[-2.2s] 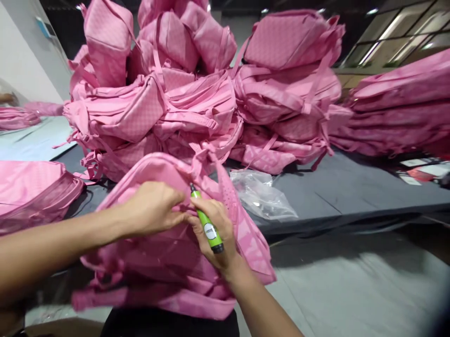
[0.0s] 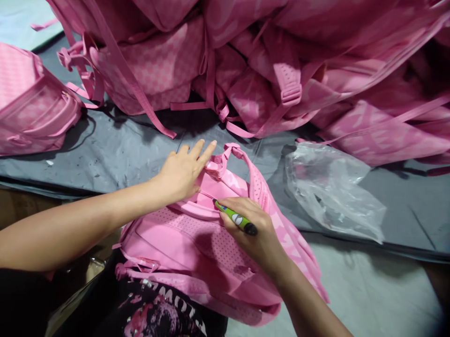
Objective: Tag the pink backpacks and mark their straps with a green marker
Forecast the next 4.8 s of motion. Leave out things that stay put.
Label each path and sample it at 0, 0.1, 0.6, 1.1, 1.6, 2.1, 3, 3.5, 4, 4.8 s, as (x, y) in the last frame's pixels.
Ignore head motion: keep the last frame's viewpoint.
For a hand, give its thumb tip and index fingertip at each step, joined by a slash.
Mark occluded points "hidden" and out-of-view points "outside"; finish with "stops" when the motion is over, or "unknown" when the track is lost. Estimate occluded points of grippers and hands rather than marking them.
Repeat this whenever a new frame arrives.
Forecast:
green marker: (236, 217) (235, 218) (223, 215) (216, 211) (221, 214) (221, 215) (209, 215) (215, 219) (221, 223) (196, 211)
pink backpack: (218, 243) (217, 244) (217, 240) (209, 235) (211, 236) (210, 238) (215, 248) (219, 250) (224, 252) (212, 243)
left hand: (197, 184)/(214, 144) (196, 183)/(214, 143) (196, 182)/(212, 143) (194, 180)/(210, 145) (195, 182)/(210, 146) (195, 182)/(210, 146) (178, 197)/(206, 152) unknown
right hand: (223, 213)/(217, 205) (221, 213)/(216, 204) (209, 209)/(207, 202) (208, 206)/(209, 201) (209, 203)/(210, 201) (209, 204)/(208, 202) (202, 206)/(201, 202) unknown

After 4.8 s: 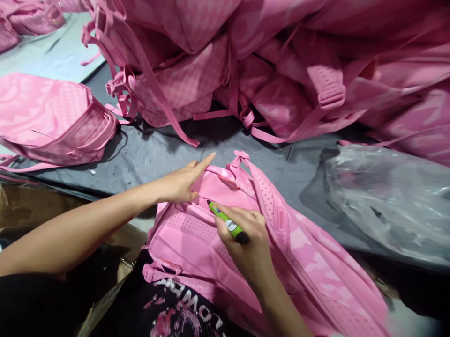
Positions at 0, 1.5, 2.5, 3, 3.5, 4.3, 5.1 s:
green marker: (228, 223) (223, 225) (222, 222) (216, 218) (251, 233) (253, 221) (393, 228)
pink backpack: (246, 257) (242, 260) (238, 256) (234, 254) (237, 255) (241, 257) (241, 248)
left hand: (196, 196)/(213, 155) (195, 195)/(213, 155) (194, 194)/(212, 156) (194, 195)/(211, 157) (224, 199)/(258, 161) (225, 195)/(237, 157) (222, 193)/(233, 163)
right hand: (218, 219)/(214, 208) (210, 215)/(205, 206) (209, 218)/(201, 205) (207, 216)/(201, 204) (241, 227)/(235, 217) (243, 219)/(234, 211) (403, 239)/(394, 225)

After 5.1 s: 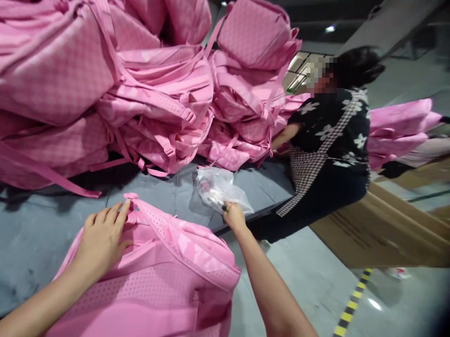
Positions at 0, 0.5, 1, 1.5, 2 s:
pink backpack: (151, 276) (163, 254) (153, 281) (143, 304) (141, 302)

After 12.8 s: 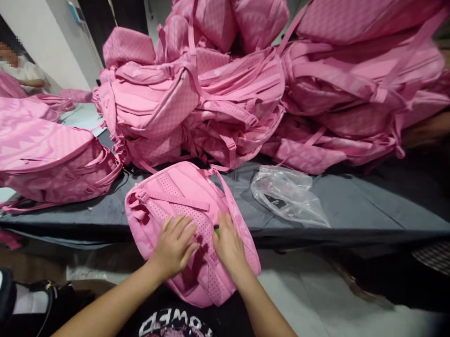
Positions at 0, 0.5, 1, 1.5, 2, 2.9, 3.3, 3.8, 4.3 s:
green marker: (217, 229) (237, 225) (246, 241) (250, 244) (232, 264) (230, 214) stops
pink backpack: (191, 232) (185, 228) (194, 232) (197, 232) (176, 219) (173, 207) stops
left hand: (186, 241)/(189, 225) (198, 205)/(200, 198) (198, 202)/(192, 200) (189, 190)/(179, 185) (201, 198)/(201, 186) (208, 208)/(207, 208) stops
right hand: (221, 232)/(221, 213) (233, 225)/(235, 219) (237, 234)/(238, 235) (241, 238)/(240, 238) (226, 247)/(225, 248) (219, 208)/(221, 210) stops

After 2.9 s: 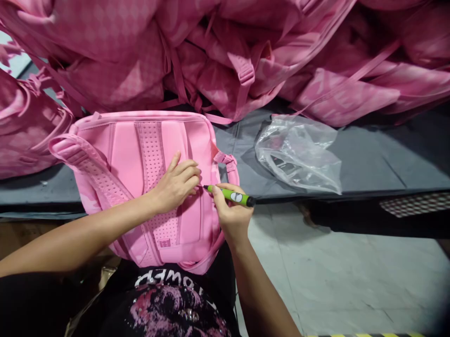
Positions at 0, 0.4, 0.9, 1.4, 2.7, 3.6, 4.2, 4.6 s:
green marker: (230, 195) (229, 193) (230, 192) (229, 191) (283, 307) (212, 213) (206, 197) (201, 195)
pink backpack: (148, 187) (146, 186) (149, 186) (148, 183) (200, 292) (188, 233) (183, 224) (183, 219)
left hand: (198, 186)/(197, 185) (197, 184)/(196, 183) (196, 183)/(195, 183) (196, 183)/(195, 182) (210, 242)/(187, 227) (182, 188)/(206, 138) (180, 175)/(190, 137) (179, 180)/(190, 133)
right hand: (215, 187)/(217, 188) (213, 186)/(215, 187) (213, 185)/(215, 187) (213, 184)/(214, 186) (236, 258)/(260, 270) (200, 216)/(199, 192) (195, 195)/(188, 192) (192, 193)/(185, 188)

